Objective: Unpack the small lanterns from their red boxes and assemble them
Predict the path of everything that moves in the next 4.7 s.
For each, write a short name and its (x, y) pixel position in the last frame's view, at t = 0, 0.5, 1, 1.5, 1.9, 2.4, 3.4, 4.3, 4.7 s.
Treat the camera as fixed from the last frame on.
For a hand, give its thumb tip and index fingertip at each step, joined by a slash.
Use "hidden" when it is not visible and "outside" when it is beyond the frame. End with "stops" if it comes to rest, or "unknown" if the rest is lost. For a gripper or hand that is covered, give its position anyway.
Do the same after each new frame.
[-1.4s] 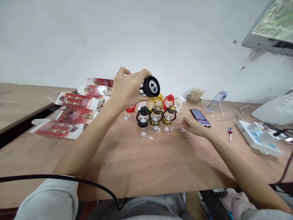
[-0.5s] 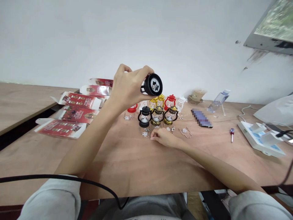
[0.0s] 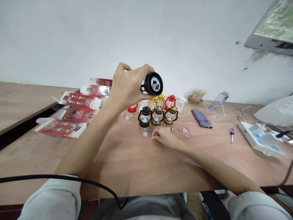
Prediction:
black mini lantern: (151, 84) (151, 84) (151, 86) (151, 85) (152, 86) (153, 90) (156, 93) stops
left hand: (156, 90)/(155, 76) (156, 89)/(154, 74) (157, 92)/(154, 78) (157, 92)/(154, 78) (156, 92)/(156, 78) (156, 94)/(157, 83) (160, 97)/(159, 84) (160, 92)/(162, 85) (161, 92)/(161, 85)
right hand: (152, 138)/(153, 139) (163, 133)/(163, 136) (189, 134)/(185, 133) (185, 133)/(182, 136) (184, 135)/(180, 134) (179, 102)/(174, 103) (162, 97)/(161, 99) (164, 96)/(159, 100) (164, 96)/(161, 100)

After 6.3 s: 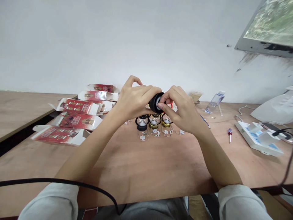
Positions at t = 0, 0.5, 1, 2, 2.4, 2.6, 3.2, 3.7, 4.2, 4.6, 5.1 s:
black mini lantern: (155, 103) (155, 99) (155, 97) (155, 100) (155, 99) (156, 99) (155, 99) (155, 96) (155, 95) (155, 99) (156, 99)
left hand: (160, 101)/(160, 95) (161, 101)/(158, 89) (162, 101)/(157, 89) (161, 103)/(160, 92) (158, 100)/(158, 92) (158, 100)/(159, 93) (160, 101)/(158, 92) (159, 99)/(157, 88) (158, 100)/(156, 86) (159, 101)/(157, 90) (159, 100)/(158, 91)
right hand: (160, 104)/(163, 106) (162, 100)/(162, 103) (162, 99)/(161, 103) (162, 102)/(163, 106) (162, 102)/(160, 105) (162, 103)/(161, 105) (163, 103)/(161, 106) (171, 91)/(166, 91) (178, 84)/(177, 95) (164, 100)/(162, 102) (163, 103)/(160, 107)

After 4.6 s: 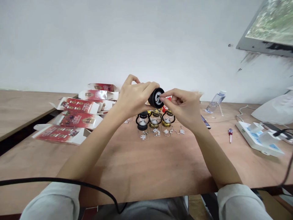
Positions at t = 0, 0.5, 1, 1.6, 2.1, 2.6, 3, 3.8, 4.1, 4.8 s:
black mini lantern: (155, 98) (156, 98) (156, 100) (155, 97) (155, 96) (153, 94) (153, 94) (156, 101) (159, 103) (161, 102)
left hand: (159, 100)/(157, 90) (159, 100)/(158, 90) (158, 100)/(159, 91) (158, 98)/(159, 90) (159, 98)/(157, 89) (154, 97)/(153, 87) (155, 98)/(154, 87) (160, 104)/(159, 93) (166, 106)/(174, 105) (164, 105)/(176, 108)
right hand: (164, 99)/(162, 101) (163, 102)/(160, 106) (163, 102)/(161, 105) (161, 101)/(161, 99) (160, 98)/(163, 99) (179, 117)/(183, 118) (179, 126)/(183, 129) (183, 102)/(183, 101) (176, 107)/(170, 108) (182, 120)/(189, 123)

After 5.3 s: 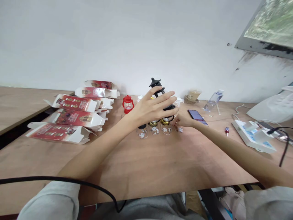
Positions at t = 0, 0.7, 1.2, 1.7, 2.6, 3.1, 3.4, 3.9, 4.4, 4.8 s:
black mini lantern: (162, 99) (175, 114) (187, 114) (180, 116) stops
black mini lantern: (142, 125) (142, 125) (142, 125) (142, 125) (140, 117) (132, 127) (125, 120) (132, 124) (133, 125) (136, 128)
left hand: (166, 106)/(176, 110) (178, 127)/(185, 129) (184, 153)/(192, 155) (177, 157)/(183, 157) (150, 163)/(160, 153) (140, 132)/(139, 124) (132, 122)/(128, 113) (134, 126)/(135, 118) (133, 127)/(136, 119) (134, 129)/(139, 121)
right hand: (178, 126)/(175, 128) (186, 109)/(175, 105) (187, 113)/(187, 108) (178, 116)/(179, 111) (142, 116)/(139, 110) (144, 136)/(145, 132) (147, 132)/(143, 131) (145, 133)/(141, 132) (144, 133)/(142, 134) (147, 135)/(143, 135)

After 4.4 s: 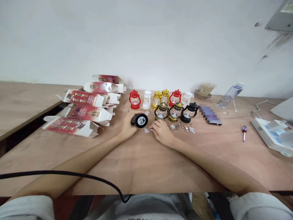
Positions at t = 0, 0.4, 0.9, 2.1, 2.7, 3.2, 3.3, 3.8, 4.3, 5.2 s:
black mini lantern: (139, 120) (142, 124) (145, 126) (141, 121) (141, 122) (143, 124) (144, 125) (145, 126) (145, 125) (141, 122)
left hand: (139, 123)/(143, 115) (140, 125)/(146, 117) (142, 129)/(149, 120) (142, 122)/(144, 116) (142, 122)/(144, 116) (144, 125)/(147, 118) (144, 126)/(148, 119) (142, 128)/(149, 120) (143, 126)/(148, 119) (142, 123)/(144, 116)

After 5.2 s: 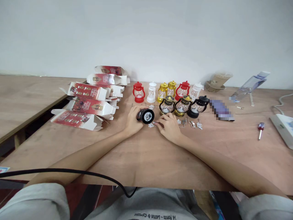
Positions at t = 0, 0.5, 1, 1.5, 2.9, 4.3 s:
black mini lantern: (145, 116) (146, 117) (150, 122) (149, 122) (145, 115) (150, 123)
left hand: (146, 118)/(148, 110) (147, 120)/(149, 111) (149, 124)/(155, 116) (149, 123)/(154, 116) (146, 117)/(148, 109) (145, 126)/(156, 118)
right hand: (156, 123)/(155, 124) (157, 123)/(156, 125) (155, 126)/(155, 127) (155, 126)/(155, 127) (152, 130)/(150, 124) (157, 125)/(156, 127)

